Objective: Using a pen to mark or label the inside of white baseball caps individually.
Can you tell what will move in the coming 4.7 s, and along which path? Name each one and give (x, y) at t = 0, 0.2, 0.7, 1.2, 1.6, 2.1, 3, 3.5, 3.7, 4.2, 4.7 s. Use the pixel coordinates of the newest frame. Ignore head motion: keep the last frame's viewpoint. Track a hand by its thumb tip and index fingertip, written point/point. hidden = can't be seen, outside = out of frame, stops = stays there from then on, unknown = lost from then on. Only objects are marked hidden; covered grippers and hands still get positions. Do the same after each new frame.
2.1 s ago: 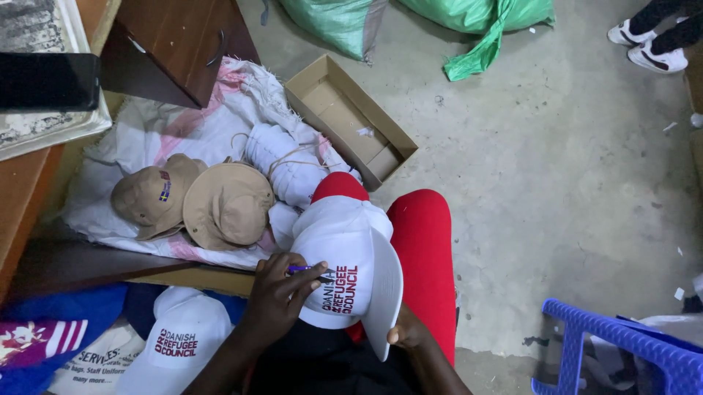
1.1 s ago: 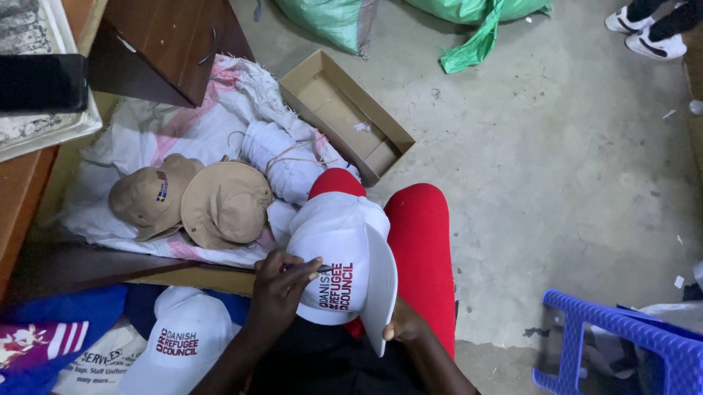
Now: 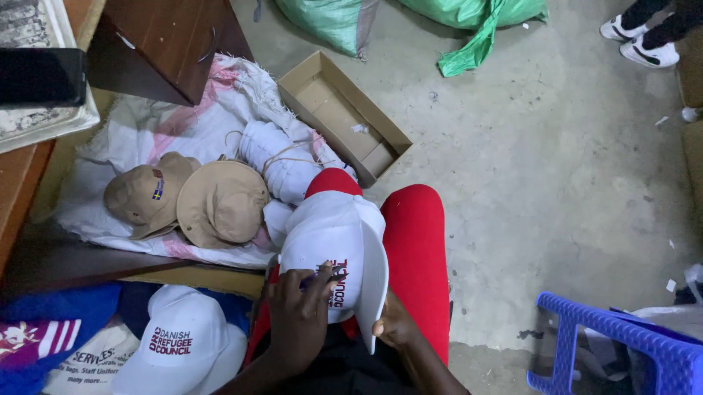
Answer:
white baseball cap with logo: (334, 261) (334, 261) (336, 261) (337, 260) (341, 260) (337, 261) (338, 252) (342, 250) (333, 250) (335, 247) (334, 243)
purple thread snips: (321, 280) (318, 275) (323, 271) (323, 268) (318, 273) (319, 273) (328, 329) hidden hidden hidden hidden
left hand: (328, 288)/(328, 264) (326, 285)/(324, 263) (324, 276)/(328, 259) (323, 273)/(328, 257) (320, 277)/(320, 257) (321, 281)/(322, 260) (337, 330)/(346, 313) (322, 280)/(337, 260) (291, 232)/(297, 213) (319, 289)/(341, 272) (325, 320)/(348, 300)
right hand: (372, 328)/(344, 266) (371, 328)/(343, 263) (375, 326)/(345, 263) (379, 326)/(346, 261) (379, 322)/(347, 262) (380, 322)/(346, 263) (395, 245)/(353, 223) (389, 236)/(351, 217) (384, 234)/(348, 218) (377, 226)/(344, 216) (388, 249)/(355, 233)

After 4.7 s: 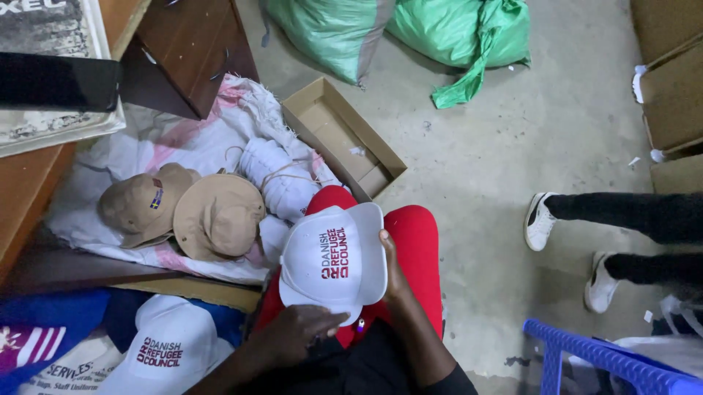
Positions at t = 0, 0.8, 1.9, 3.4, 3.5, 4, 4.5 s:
white baseball cap with logo: (335, 253) (344, 260) (345, 262) (369, 263) (371, 262) (381, 256) (381, 255)
purple lighter: (360, 325) (360, 325) hidden (312, 280) (322, 275) (332, 280) (333, 272)
left hand: (323, 330)/(346, 310) outside (367, 345)/(365, 339) (318, 281)/(326, 285) (322, 283)/(334, 273) (325, 271)/(336, 298) (329, 265)/(333, 286)
right hand: (387, 259)/(355, 245) (394, 245)/(367, 228) (403, 248)/(376, 230) (426, 271)/(396, 239) (427, 273)/(398, 239) (428, 296)/(406, 253) (422, 297)/(399, 253)

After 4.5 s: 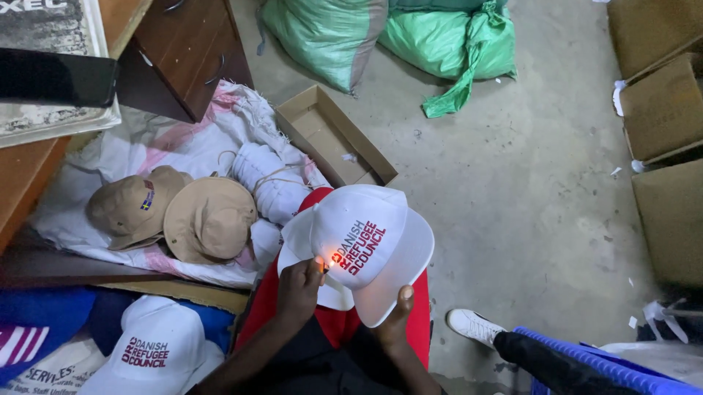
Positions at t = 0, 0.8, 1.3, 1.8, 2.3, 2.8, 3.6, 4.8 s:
white baseball cap with logo: (368, 250) (365, 251) (364, 252) (360, 252) (361, 252) (361, 253) (353, 251) (355, 250)
left hand: (318, 261)/(322, 283) (324, 260)/(327, 277) (326, 263)/(329, 273) (323, 259)/(325, 276) (331, 264)/(332, 278) (335, 266)/(335, 280) (311, 249)/(316, 273) (320, 253)/(316, 280)
right hand: (407, 290)/(386, 250) (399, 296)/(383, 252) (394, 299)/(386, 255) (382, 308)/(381, 259) (382, 309)/(378, 255) (379, 314)/(381, 257) (324, 337)/(363, 270) (329, 338)/(367, 271)

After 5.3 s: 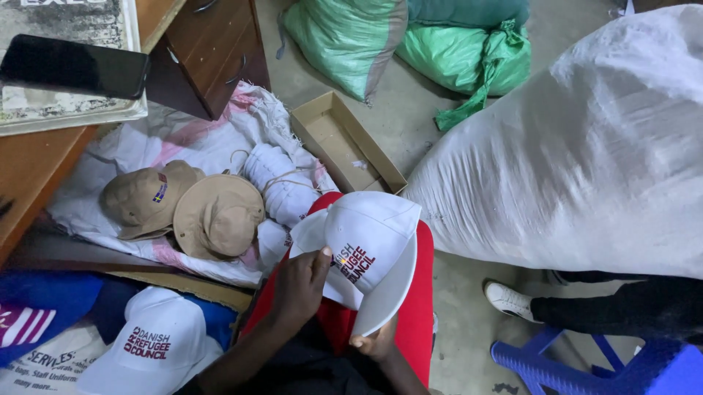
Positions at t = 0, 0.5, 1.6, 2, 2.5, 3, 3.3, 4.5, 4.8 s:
white baseball cap with logo: (370, 255) (372, 257) (373, 254) (370, 247) (223, 226) (162, 339) stops
white baseball cap with logo: (308, 236) (308, 236) (308, 236) (308, 236) (329, 262) (308, 266) (303, 280) (327, 266) (325, 264)
purple lighter: hidden hidden (345, 279) (264, 222) (162, 210) (144, 255) (5, 227) hidden hidden
left hand: (328, 251)/(323, 278) (330, 254)/(326, 277) (348, 292)/(351, 307) (290, 225)/(284, 212) (198, 220)/(187, 226) (149, 261)/(146, 257) (12, 236)/outside (6, 233)/(19, 231) (215, 252)/(227, 224)
right hand: (350, 336)/(381, 275) (377, 329)/(387, 274) (417, 301)/(377, 262) (415, 295)/(394, 259) (358, 296)/(353, 264) (353, 308)/(342, 293) (347, 328)/(341, 300) (342, 244)/(342, 245) (342, 240)/(344, 251)

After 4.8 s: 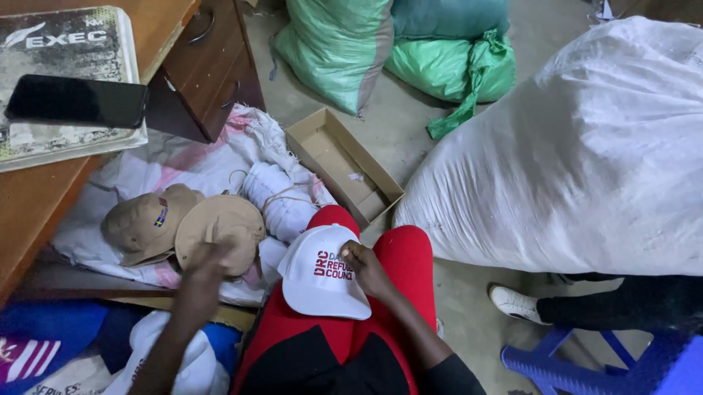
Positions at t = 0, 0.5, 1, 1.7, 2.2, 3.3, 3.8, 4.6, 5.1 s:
white baseball cap with logo: (324, 272) (335, 267) (344, 265) (336, 265) (327, 212) (349, 258) (344, 245) (348, 248) (345, 243)
purple thread snips: hidden (323, 255) (342, 256) (330, 302) (307, 282) (302, 298) (323, 293) (324, 268) (318, 261)
left hand: (218, 270)/(228, 242) (318, 263)/(325, 247) (333, 267)/(341, 253) (327, 324)/(334, 291) (319, 267)/(316, 253) (319, 297)/(309, 273) (342, 291)/(332, 273) (322, 277)/(329, 253) (317, 274)/(327, 253)
right hand: (342, 250)/(344, 261) (346, 251)/(343, 257) (350, 247)/(347, 253) (394, 231)/(399, 220) (392, 256)/(373, 240) (382, 244)/(382, 243) (348, 288)/(347, 253) (381, 254)/(350, 236) (385, 234)/(358, 231)

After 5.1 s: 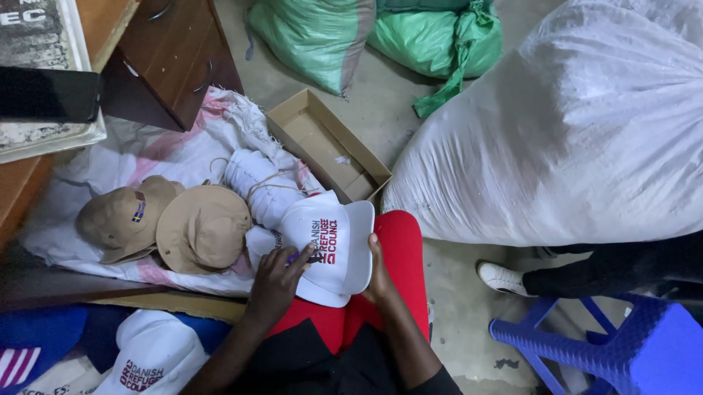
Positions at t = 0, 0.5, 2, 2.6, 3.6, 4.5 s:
purple thread snips: (302, 258) (310, 267) (324, 274) (327, 272) (322, 270) (318, 279)
left hand: (304, 267)/(313, 244) (313, 277)/(314, 250) (330, 282)/(323, 257) (331, 282)/(323, 258) (327, 279)/(323, 258) (326, 285)/(320, 261)
right hand: (372, 225)/(344, 221) (376, 238)/(346, 223) (382, 240)/(356, 223) (380, 241)/(352, 222) (380, 241)/(354, 223) (367, 243)/(338, 225)

